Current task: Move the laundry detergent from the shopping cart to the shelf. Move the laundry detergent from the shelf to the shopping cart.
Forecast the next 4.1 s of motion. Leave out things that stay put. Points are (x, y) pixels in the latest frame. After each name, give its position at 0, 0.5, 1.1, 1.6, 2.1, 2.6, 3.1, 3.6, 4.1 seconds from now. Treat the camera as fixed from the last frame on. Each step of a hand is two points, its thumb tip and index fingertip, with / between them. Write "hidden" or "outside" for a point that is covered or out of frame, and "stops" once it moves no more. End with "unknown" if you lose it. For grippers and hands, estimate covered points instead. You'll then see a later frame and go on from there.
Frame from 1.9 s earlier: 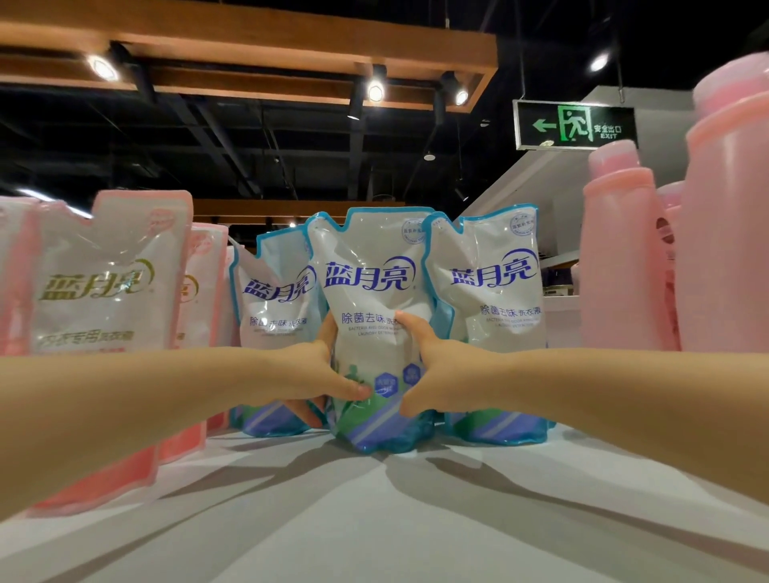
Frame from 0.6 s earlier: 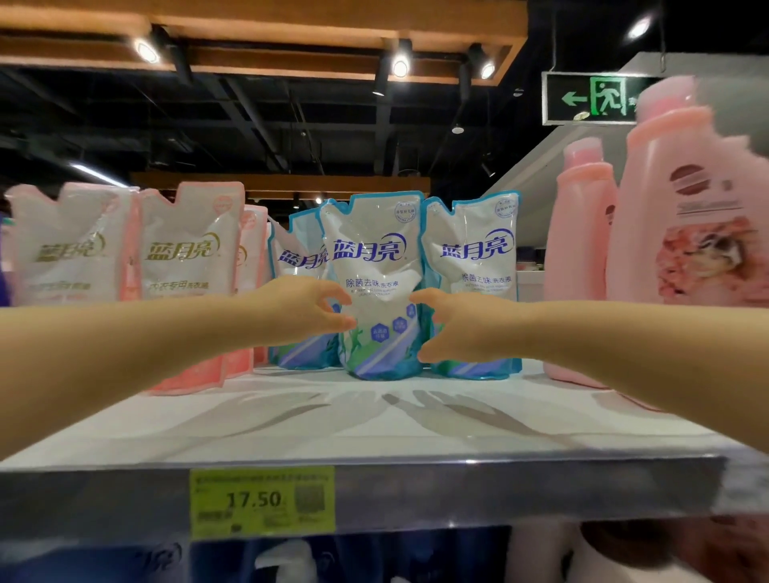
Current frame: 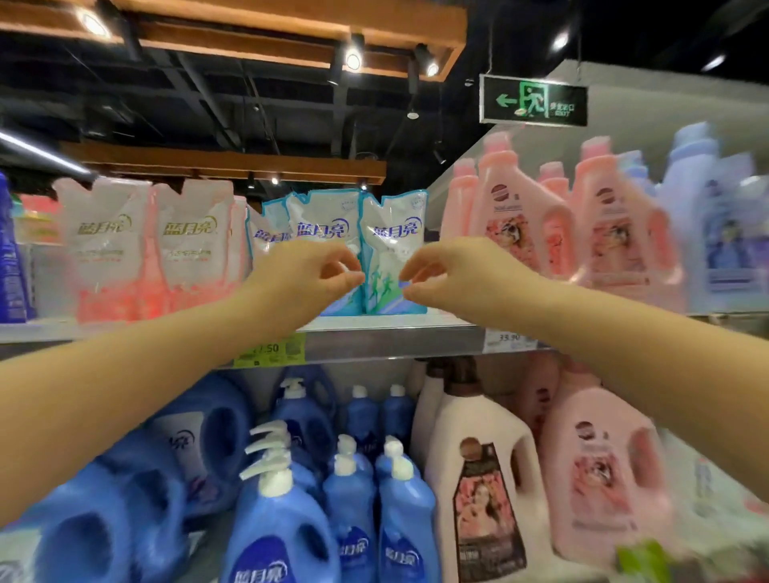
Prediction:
white and pink detergent pouch: hidden hidden hidden hidden hidden hidden hidden outside (259, 255)
left hand: (362, 270)/(362, 270) outside unknown
right hand: (402, 285)/(395, 277) outside unknown

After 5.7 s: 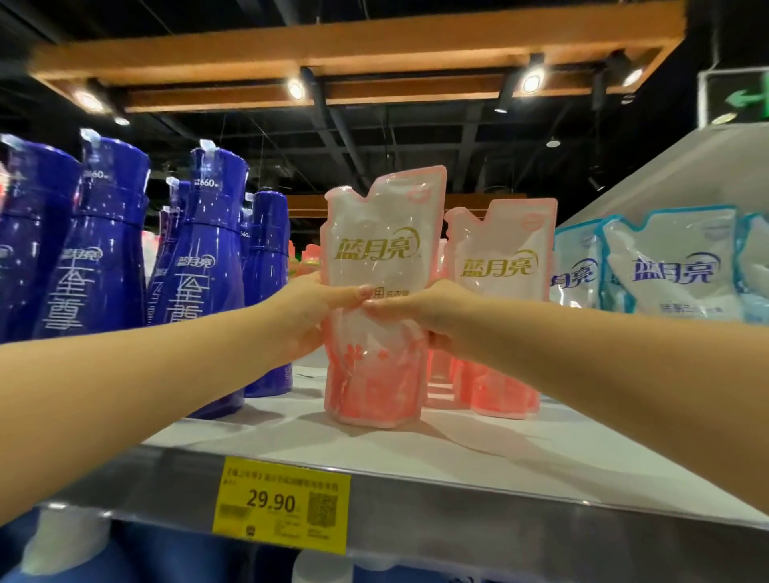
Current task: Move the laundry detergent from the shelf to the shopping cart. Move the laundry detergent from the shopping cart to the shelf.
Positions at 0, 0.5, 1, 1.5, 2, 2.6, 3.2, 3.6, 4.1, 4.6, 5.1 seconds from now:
white and pink detergent pouch: (380, 298) (381, 300) (380, 301) (380, 299) (397, 289) stops
right hand: (348, 309)/(377, 310) (394, 376)/(404, 371) (389, 373)/(402, 367) (391, 368)/(415, 359) outside unknown

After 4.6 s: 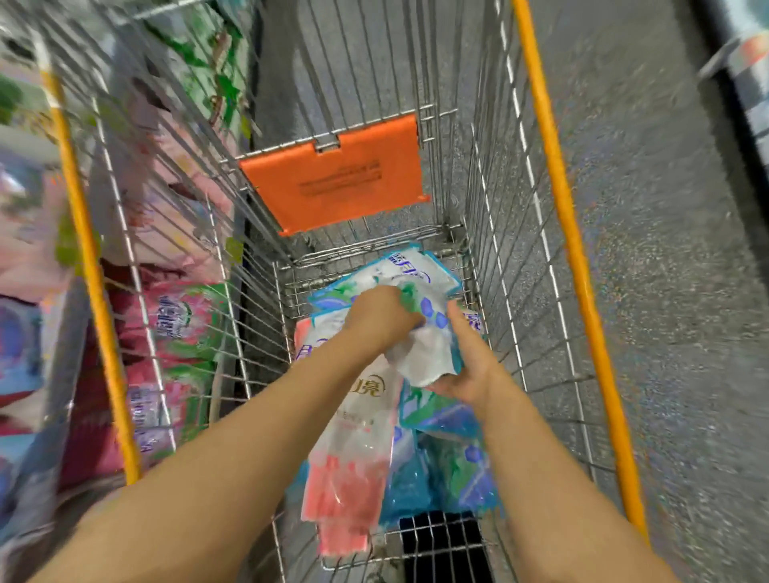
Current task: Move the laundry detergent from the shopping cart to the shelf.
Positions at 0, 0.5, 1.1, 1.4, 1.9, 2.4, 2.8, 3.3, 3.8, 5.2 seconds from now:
white and blue detergent pouch: (415, 327) (311, 406) hidden hidden hidden hidden hidden hidden hidden hidden
left hand: (420, 315)/(400, 315) (299, 475)/(273, 424) unknown
right hand: (453, 303)/(411, 326) (311, 394)/(311, 380) unknown

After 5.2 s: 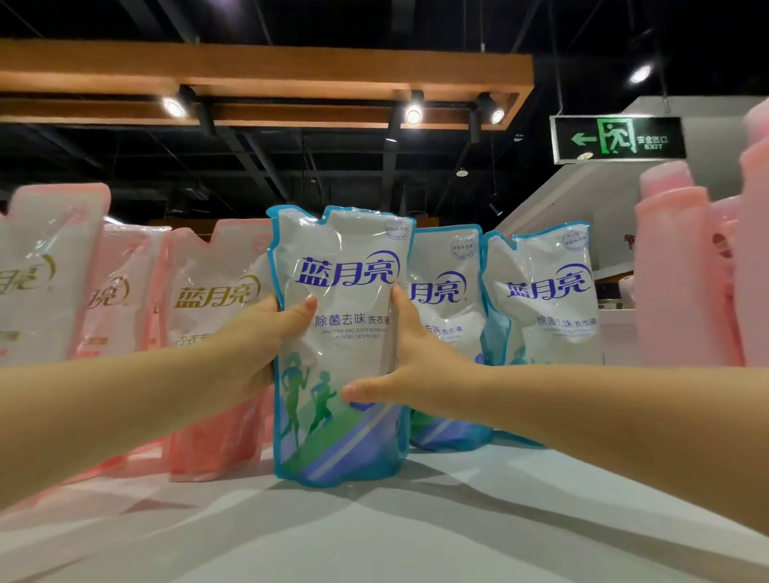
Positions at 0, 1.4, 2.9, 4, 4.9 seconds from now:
white and blue detergent pouch: (340, 345) (361, 347) (345, 345) (342, 345) (338, 331)
left hand: (319, 298)/(323, 306) (343, 269)/(347, 287) (342, 438)/(417, 342) (333, 434)/(402, 354) (346, 415)/(403, 358)
right hand: (336, 391)/(391, 277) (375, 371)/(375, 291) (425, 223)/(433, 226) (433, 224)/(442, 226) (415, 364)/(395, 303)

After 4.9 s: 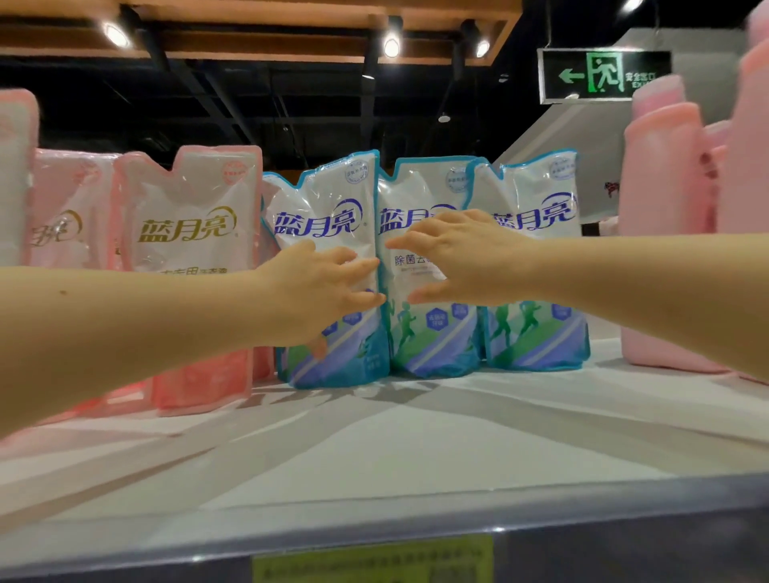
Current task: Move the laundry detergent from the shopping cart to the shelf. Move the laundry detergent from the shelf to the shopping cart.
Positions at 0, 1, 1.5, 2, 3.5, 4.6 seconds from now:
left hand: (332, 349)/(387, 293) (337, 319)/(392, 326) (339, 314)/(375, 318) (529, 375)/(498, 338) unknown
right hand: (400, 295)/(378, 234) (436, 337)/(410, 286) (440, 339)/(419, 292) (603, 328)/(566, 341) unknown

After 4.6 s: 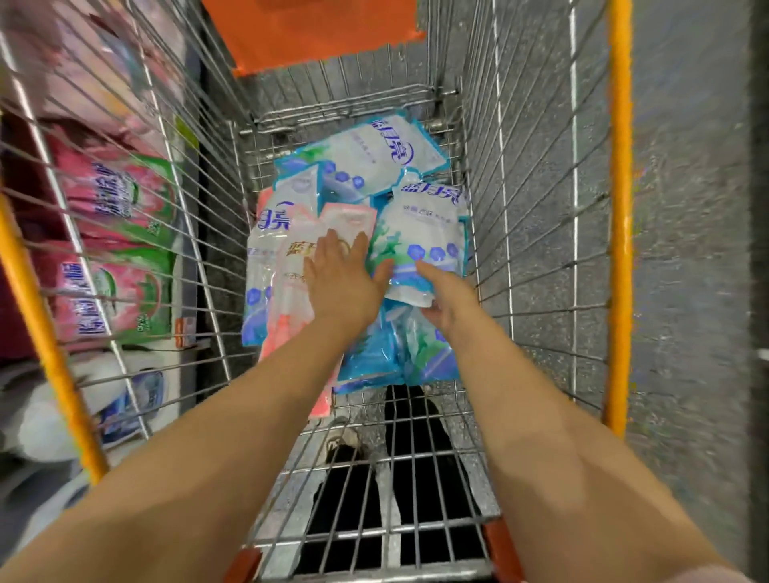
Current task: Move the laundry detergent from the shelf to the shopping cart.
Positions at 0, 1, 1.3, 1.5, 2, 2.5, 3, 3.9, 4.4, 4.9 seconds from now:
white and blue detergent pouch: (421, 238) (219, 480) hidden hidden hidden hidden hidden hidden hidden hidden
left hand: (385, 258)/(357, 229) (173, 358)/(274, 392) unknown
right hand: (412, 264)/(418, 273) outside unknown

